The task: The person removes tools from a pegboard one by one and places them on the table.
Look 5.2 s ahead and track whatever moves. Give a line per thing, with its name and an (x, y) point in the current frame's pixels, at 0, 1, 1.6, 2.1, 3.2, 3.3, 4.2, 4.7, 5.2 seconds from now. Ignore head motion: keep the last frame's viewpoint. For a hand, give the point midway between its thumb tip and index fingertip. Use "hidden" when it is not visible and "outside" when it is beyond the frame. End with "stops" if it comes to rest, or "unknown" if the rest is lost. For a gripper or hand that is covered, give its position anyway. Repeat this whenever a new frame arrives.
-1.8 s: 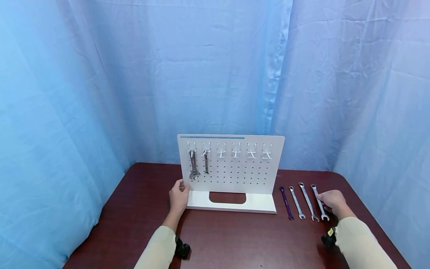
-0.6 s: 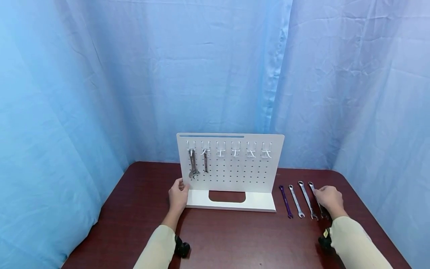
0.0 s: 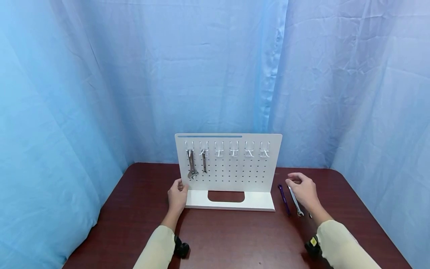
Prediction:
small silver combination wrench: (204, 162) (204, 162) (204, 162) (204, 162) (202, 163) (201, 164) (200, 169) stops
right hand: (290, 176) (243, 174) (225, 167) (217, 165) (206, 166) (205, 166) (202, 168) (201, 171) (199, 172)

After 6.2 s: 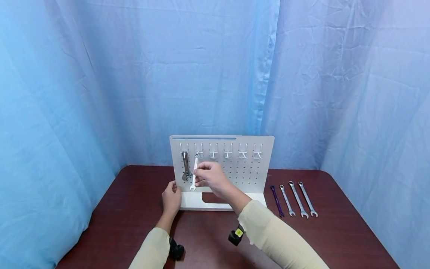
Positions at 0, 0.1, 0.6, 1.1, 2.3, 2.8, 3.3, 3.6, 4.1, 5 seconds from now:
small silver combination wrench: (195, 173) (198, 173) (212, 176) (231, 183) (273, 189) (288, 187) (304, 188) (309, 189) (315, 192) (316, 197)
right hand: (197, 172) (200, 173) (214, 175) (232, 181) (273, 187) (288, 183) (303, 184) (307, 186) (314, 188) (318, 194)

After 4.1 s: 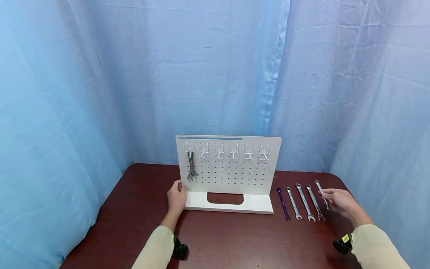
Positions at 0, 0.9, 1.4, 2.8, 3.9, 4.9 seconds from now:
right hand: (322, 192) (326, 198) (326, 199) (327, 201) (288, 176) (251, 178)

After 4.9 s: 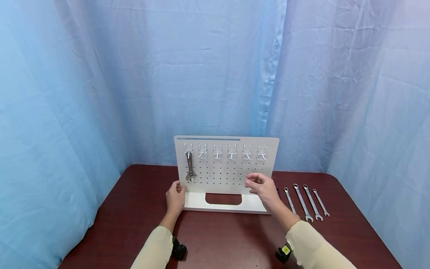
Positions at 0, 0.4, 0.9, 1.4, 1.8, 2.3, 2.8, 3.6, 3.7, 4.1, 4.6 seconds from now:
right hand: (249, 179) (239, 178) (218, 173) (209, 171) (203, 169) (196, 165) (193, 169) (190, 171) (190, 172) (189, 174) (190, 175)

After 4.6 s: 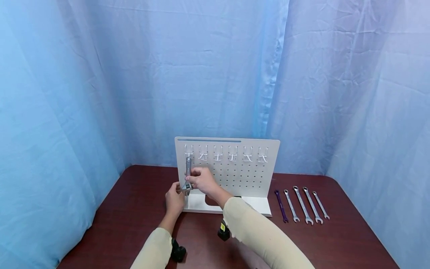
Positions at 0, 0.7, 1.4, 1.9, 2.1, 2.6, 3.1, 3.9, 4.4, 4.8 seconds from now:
silver adjustable wrench: (187, 176) (188, 180) (189, 181) (196, 187) (202, 190) (221, 193) (240, 195) (272, 199) (290, 200) (302, 198)
right hand: (190, 177) (190, 180) (191, 180) (197, 185) (203, 187) (221, 190) (240, 192) (272, 194) (288, 195) (303, 193)

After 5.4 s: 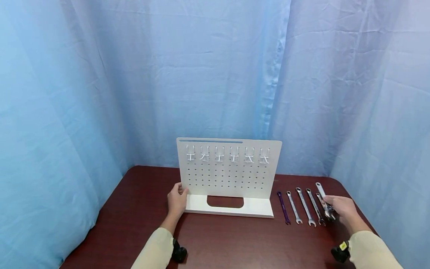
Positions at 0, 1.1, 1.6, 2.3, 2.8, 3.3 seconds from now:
silver adjustable wrench: (325, 202) (334, 207) (339, 208) stops
right hand: (327, 197) (336, 202) (341, 206) (342, 208) stops

